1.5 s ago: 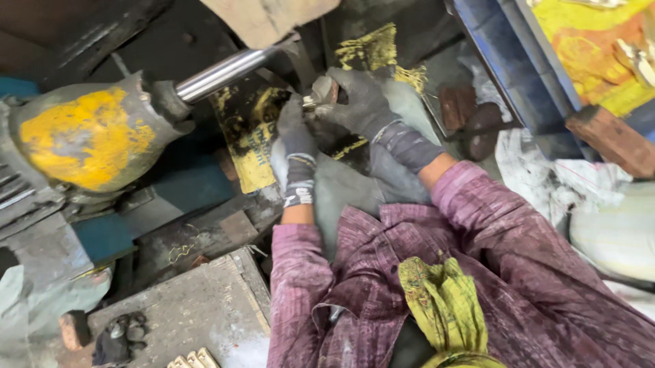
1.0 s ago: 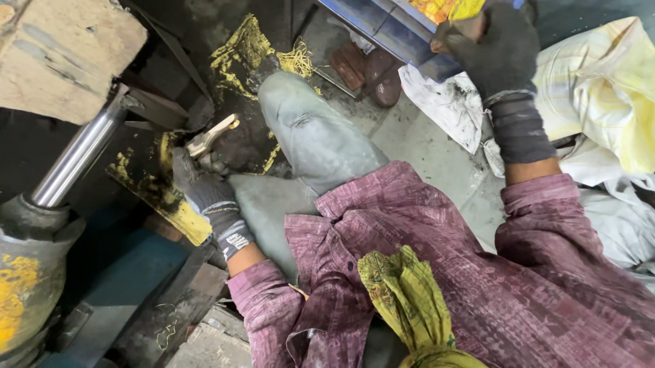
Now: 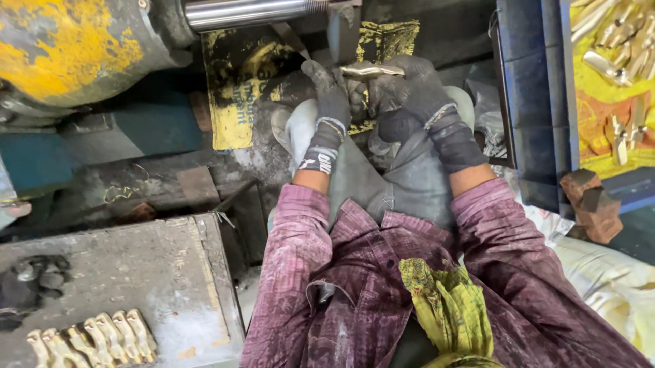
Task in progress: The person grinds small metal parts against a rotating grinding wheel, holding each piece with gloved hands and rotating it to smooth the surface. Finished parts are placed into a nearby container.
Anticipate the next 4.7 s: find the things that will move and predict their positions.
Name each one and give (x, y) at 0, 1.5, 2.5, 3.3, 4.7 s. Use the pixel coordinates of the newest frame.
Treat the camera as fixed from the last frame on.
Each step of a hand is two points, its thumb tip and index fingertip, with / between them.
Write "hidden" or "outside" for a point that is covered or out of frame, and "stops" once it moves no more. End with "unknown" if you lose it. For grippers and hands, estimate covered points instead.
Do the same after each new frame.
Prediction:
brass lever handle: (370, 71) (358, 74) (329, 81) (290, 88) (326, 85)
left hand: (353, 81)/(361, 81) (355, 92)/(344, 87) (313, 105)/(310, 89) (281, 116)/(272, 121) (313, 101)/(294, 76)
right hand: (380, 82)/(382, 74) (356, 74)/(356, 66) (343, 106)/(340, 92) (298, 102)/(305, 97) (317, 96)/(323, 85)

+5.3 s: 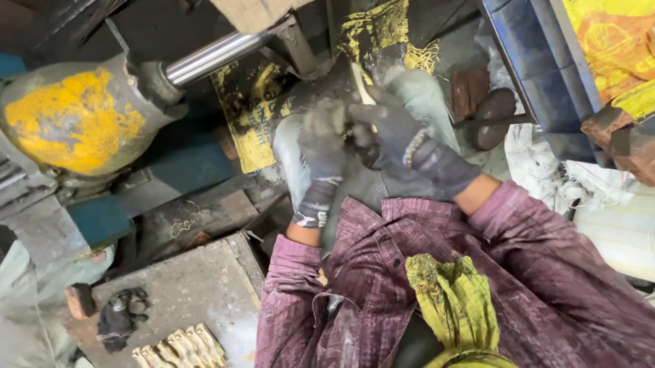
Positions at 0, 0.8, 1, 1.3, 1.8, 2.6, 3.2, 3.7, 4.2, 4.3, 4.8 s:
brass lever handle: (362, 90) (364, 68) (366, 67) (367, 70) (362, 76) (340, 79) (301, 94) (296, 100) (306, 103) (308, 102) (309, 98)
small grey cloth pad: (330, 114) (351, 82) (352, 82) hidden hidden hidden hidden hidden hidden hidden hidden
left hand: (331, 121)/(327, 98) (352, 80)/(347, 76) (359, 75)/(345, 72) (361, 77)/(339, 69) (360, 97)/(346, 85) (329, 84)/(323, 78) (287, 114)/(270, 98) (288, 110)/(272, 94) (294, 109)/(282, 98) (295, 111)/(285, 97) (292, 106)/(285, 98)
right hand: (355, 109)/(351, 93) (369, 85)/(366, 61) (368, 82)/(366, 59) (367, 81)/(361, 58) (353, 86)/(351, 68) (341, 90)/(345, 77) (306, 104)/(305, 91) (301, 115)/(305, 109) (313, 110)/(314, 110) (316, 107)/(318, 107) (309, 107)/(316, 101)

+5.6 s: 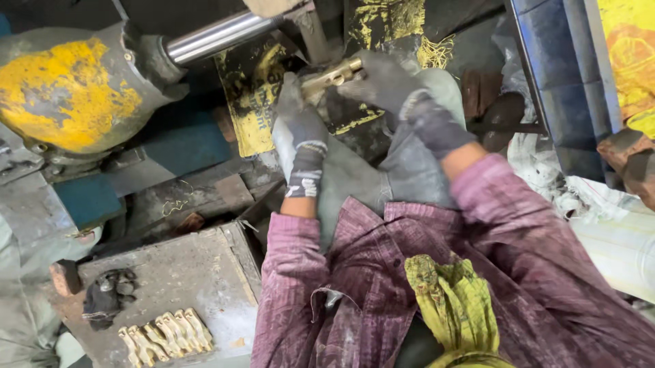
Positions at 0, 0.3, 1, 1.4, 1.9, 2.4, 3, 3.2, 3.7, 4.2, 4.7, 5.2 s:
brass lever handle: (333, 76) (347, 94) (349, 88) (354, 89) (359, 90) (333, 86) (351, 118) (354, 118) (348, 114) (342, 76) (350, 73) (359, 80)
small grey cloth pad: (313, 92) (331, 78) hidden hidden hidden hidden (323, 103) (325, 135) hidden hidden hidden hidden
left hand: (308, 92)/(295, 71) (319, 73)/(326, 68) (351, 68)/(342, 66) (351, 73)/(339, 71) (347, 67)/(331, 67) (293, 72)/(309, 61) (314, 131)/(293, 107) (322, 129)/(313, 110) (319, 108)/(322, 94) (299, 58)/(313, 62) (353, 64)/(329, 47) (357, 76)/(353, 61)
right hand: (342, 92)/(348, 69) (354, 120)/(349, 90) (341, 105)/(347, 80) (337, 97)/(344, 72) (338, 88)/(350, 81) (339, 106)/(345, 86) (366, 139)/(359, 101) (365, 132)/(364, 96) (346, 136)/(342, 109) (347, 102)/(344, 81) (347, 93)/(343, 83) (346, 87)/(345, 73)

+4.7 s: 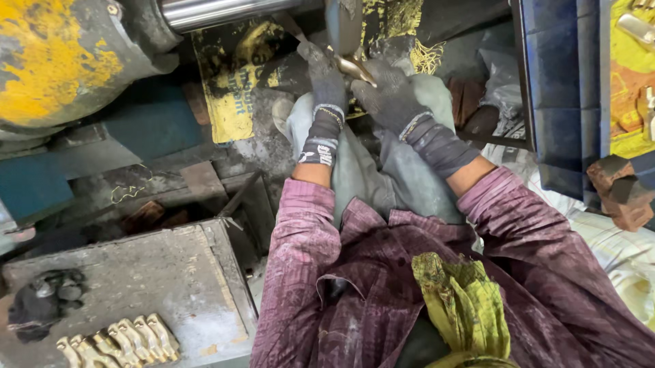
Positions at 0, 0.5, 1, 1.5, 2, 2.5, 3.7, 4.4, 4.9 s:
brass lever handle: (353, 67) (358, 72) (365, 73) (339, 76) (373, 134) (383, 139) (368, 55) (346, 60) (352, 132)
left hand: (353, 58)/(329, 35) (354, 70)/(351, 54) (355, 67)/(349, 47) (314, 69)/(298, 43) (308, 130)/(303, 97) (316, 126)/(313, 90) (365, 66)/(353, 68) (334, 58)/(333, 60) (291, 117)/(297, 95)
right hand: (353, 88)/(350, 77) (351, 82)/(351, 66) (351, 81)/(356, 69) (344, 91)/(343, 75) (377, 132)/(370, 101) (382, 136)/(382, 105) (376, 60)/(376, 42) (355, 69)/(350, 61) (360, 130)/(352, 100)

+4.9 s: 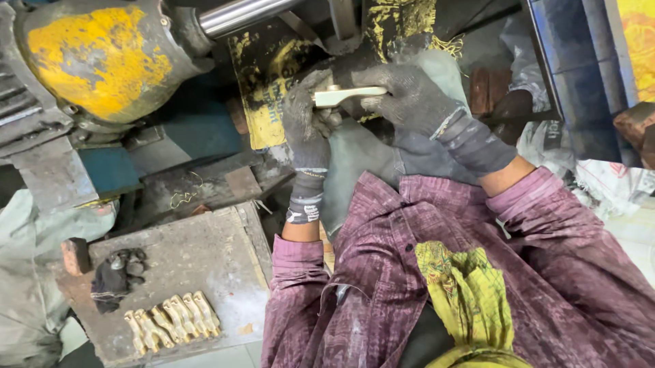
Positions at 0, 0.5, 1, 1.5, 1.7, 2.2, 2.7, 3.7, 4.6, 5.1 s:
brass lever handle: (348, 95) (354, 95) (349, 98) (221, 208) (214, 295) (221, 311) (209, 328) stops
small brown polishing compound block: (649, 141) (649, 141) (649, 141) (649, 141) (649, 141) (649, 141) (649, 141) (380, 48) (361, 14) (513, 1)
small grey cloth pad: (323, 82) (328, 81) (324, 84) (242, 218) (236, 219) (220, 221) (204, 223) (358, 83) (342, 75) (335, 72)
left hand: (308, 104)/(311, 84) (318, 115)/(307, 90) (314, 113)/(314, 94) (220, 229)/(225, 218) (210, 318)/(224, 296) (211, 337)/(230, 326) (194, 222)/(194, 211) (349, 61)/(360, 54) (346, 76)/(326, 36) (336, 82)/(308, 52)
right hand: (366, 106)/(357, 79) (370, 104)/(365, 72) (366, 104)/(360, 74) (363, 106)/(358, 96) (368, 101)/(362, 93) (376, 101)/(375, 96) (460, 89)/(468, 63) (364, 73)/(385, 43) (343, 29)/(369, 34) (466, 37)/(498, 16)

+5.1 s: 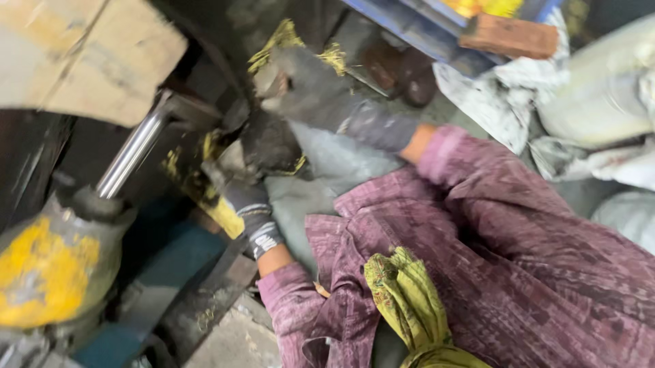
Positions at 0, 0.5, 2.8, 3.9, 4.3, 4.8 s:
brass lever handle: hidden hidden outside (244, 123) stops
small brown polishing compound block: (270, 81) (495, 28) hidden (459, 48) stops
small grey cloth pad: (234, 159) (236, 158) (247, 150) hidden hidden hidden
left hand: (240, 166)/(207, 160) (254, 165)/(212, 161) (232, 159)/(230, 149) (218, 131)/(233, 123) (255, 123)/(230, 118) (239, 127)/(240, 125)
right hand: (272, 105)/(280, 83) (475, 36)/(514, 24) outside/(255, 4) (253, 131)/(236, 114) (247, 132)/(234, 116) (239, 130)/(235, 123)

